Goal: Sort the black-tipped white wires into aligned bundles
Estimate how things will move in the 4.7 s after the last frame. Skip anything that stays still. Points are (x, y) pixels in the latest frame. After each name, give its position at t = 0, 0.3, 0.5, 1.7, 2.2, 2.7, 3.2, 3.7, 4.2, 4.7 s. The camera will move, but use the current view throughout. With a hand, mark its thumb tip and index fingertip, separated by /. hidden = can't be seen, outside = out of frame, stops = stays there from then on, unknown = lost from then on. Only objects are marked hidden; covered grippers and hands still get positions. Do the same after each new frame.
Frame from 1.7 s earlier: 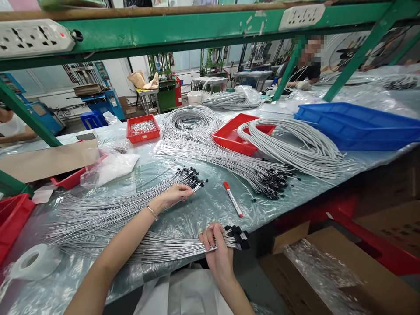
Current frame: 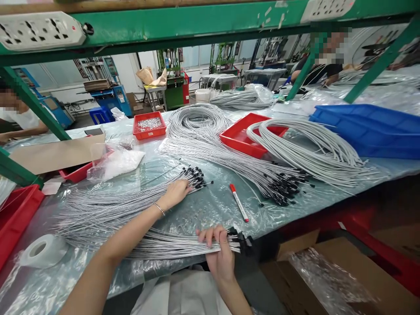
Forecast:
black-tipped white wire: hidden (176, 183) (192, 217) hidden hidden hidden hidden hidden hidden hidden
black-tipped white wire: hidden hidden hidden (180, 186) (202, 226) hidden hidden hidden hidden hidden
black-tipped white wire: hidden hidden hidden hidden hidden hidden (180, 191) (182, 194) (201, 231) hidden
left hand: (192, 187)/(187, 188) (186, 178)/(184, 182) (201, 213)/(197, 218) (189, 182)/(186, 187) (212, 223)/(208, 231) (192, 189)/(190, 190) (191, 191)/(186, 193) (195, 192)/(190, 198) (206, 233)/(198, 238) (193, 191)/(191, 192)
right hand: (224, 230)/(216, 243) (217, 222)/(211, 229) (217, 222)/(209, 218) (214, 224)/(209, 226) (218, 225)/(211, 221) (224, 227)/(217, 237) (218, 226)/(213, 232) (216, 226)/(211, 227) (218, 229)/(212, 233) (216, 228)/(214, 232)

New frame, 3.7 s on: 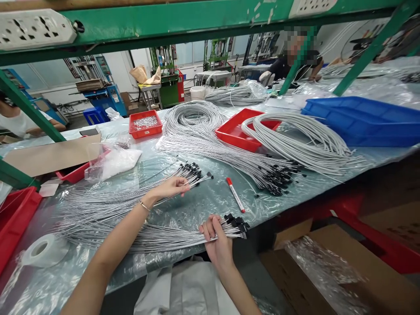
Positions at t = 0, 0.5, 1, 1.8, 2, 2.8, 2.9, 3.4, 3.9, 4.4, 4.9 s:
black-tipped white wire: (180, 190) (200, 224) hidden hidden hidden hidden hidden hidden hidden hidden hidden
black-tipped white wire: hidden hidden (183, 187) (199, 221) hidden hidden hidden hidden hidden hidden hidden
black-tipped white wire: hidden hidden hidden hidden hidden hidden hidden (185, 188) (203, 222) hidden hidden
black-tipped white wire: hidden hidden hidden hidden hidden hidden hidden hidden hidden (189, 196) (188, 220)
left hand: (193, 187)/(189, 194) (205, 226)/(198, 231) (192, 187)/(189, 188) (210, 219)/(204, 218) (196, 191)/(192, 188) (215, 205)/(212, 208) (212, 189)/(208, 190) (194, 185)/(189, 186) (209, 219)/(204, 219) (198, 194)/(195, 196) (192, 188)/(187, 187)
right hand: (214, 218)/(210, 219) (217, 221)/(211, 225) (214, 220)/(212, 224) (219, 219)/(210, 216) (222, 219)/(214, 229) (221, 216)/(211, 215) (221, 217)/(212, 222) (220, 218)/(213, 227) (218, 218)/(210, 217) (216, 219)/(212, 211) (222, 218)/(212, 222)

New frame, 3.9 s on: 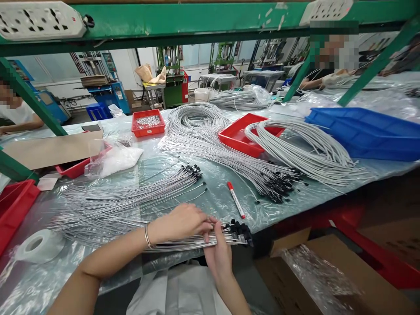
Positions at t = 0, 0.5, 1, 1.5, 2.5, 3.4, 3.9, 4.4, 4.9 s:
bundle of black-tipped white wires: (182, 244) (181, 243) (181, 236) (181, 243) (181, 240) (181, 236) (180, 239) (182, 243) (181, 238)
black-tipped white wire: hidden (189, 197) (188, 222) hidden hidden hidden hidden hidden hidden
black-tipped white wire: hidden hidden hidden hidden hidden hidden (190, 193) (204, 222) hidden
left hand: (209, 222)/(203, 221) (198, 196)/(195, 197) (192, 189)/(188, 188) (206, 213)/(204, 218) (193, 190)/(192, 192) (193, 191)/(190, 176) (199, 192)/(196, 197) (207, 221)/(201, 223) (194, 193)/(189, 194)
right hand: (218, 222)/(210, 219) (216, 222)/(212, 214) (222, 222)/(212, 225) (217, 220)/(210, 216) (214, 222)/(211, 220) (221, 222)/(213, 230) (215, 220)/(212, 212) (217, 219)/(212, 214) (221, 224)/(212, 230)

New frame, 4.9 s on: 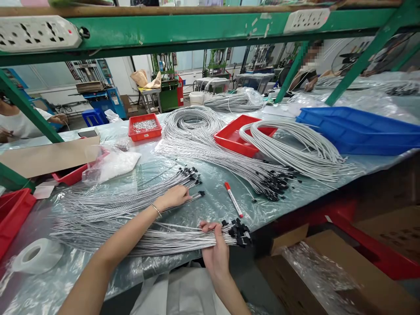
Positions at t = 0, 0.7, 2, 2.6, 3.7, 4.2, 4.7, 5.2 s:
black-tipped white wire: hidden hidden hidden hidden (184, 199) (186, 200) (198, 230) hidden
left hand: (193, 195)/(188, 196) (199, 201)/(194, 201) (191, 187)/(188, 189) (196, 206)/(191, 203) (193, 188)/(190, 193) (194, 197)/(189, 196) (205, 216)/(200, 221) (195, 192)/(190, 190)
right hand: (219, 224)/(211, 230) (221, 223)/(213, 228) (211, 224)/(210, 219) (218, 222)/(211, 228) (215, 221)/(211, 221) (220, 225)/(212, 230) (217, 224)/(209, 226) (219, 224)/(214, 236)

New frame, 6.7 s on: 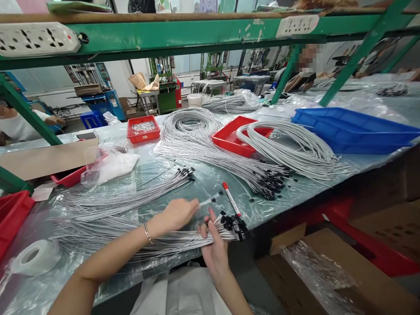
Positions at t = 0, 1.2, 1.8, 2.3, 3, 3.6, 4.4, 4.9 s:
bundle of black-tipped white wires: (178, 242) (180, 244) (180, 246) (179, 242) (178, 243) (181, 237) stops
black-tipped white wire: hidden (175, 185) (199, 223) hidden hidden hidden hidden hidden
left hand: (198, 210)/(195, 212) (182, 186)/(180, 186) (197, 221)/(195, 224) (186, 189)/(183, 190) (190, 193)/(187, 197) (190, 189)/(184, 187) (179, 178)/(176, 180) (177, 179)/(174, 181)
right hand: (210, 222)/(209, 213) (215, 223)/(211, 232) (213, 221)/(208, 214) (216, 223)/(211, 231) (210, 221)/(208, 212) (213, 216)/(212, 221) (217, 213)/(214, 222) (209, 217)/(209, 210)

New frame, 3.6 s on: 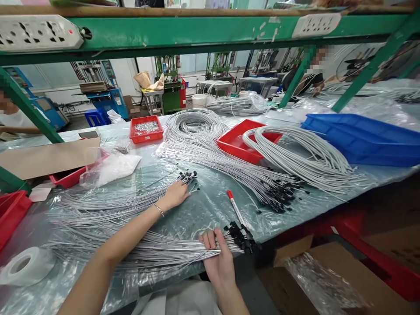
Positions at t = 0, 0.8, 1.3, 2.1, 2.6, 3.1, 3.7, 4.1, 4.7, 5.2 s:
black-tipped white wire: hidden hidden (173, 185) (188, 197) hidden hidden hidden hidden hidden hidden
black-tipped white wire: hidden hidden hidden hidden (174, 183) (183, 189) hidden hidden hidden hidden
black-tipped white wire: hidden hidden hidden hidden hidden hidden (162, 173) (163, 182) (201, 235) hidden
left hand: (193, 196)/(186, 193) (182, 183)/(179, 185) (179, 184)/(176, 186) (191, 198)/(191, 196) (184, 187)/(181, 189) (193, 188)/(189, 194) (173, 170)/(172, 171) (170, 180)/(166, 182) (205, 237)/(203, 237) (173, 179)/(170, 181)
right hand: (218, 230)/(216, 235) (222, 227)/(218, 236) (214, 230)/(213, 222) (215, 226)/(212, 216) (221, 226)/(215, 232) (215, 226)/(212, 219) (219, 226)/(215, 233) (213, 226)/(213, 233) (214, 229)/(210, 226) (218, 229)/(216, 238)

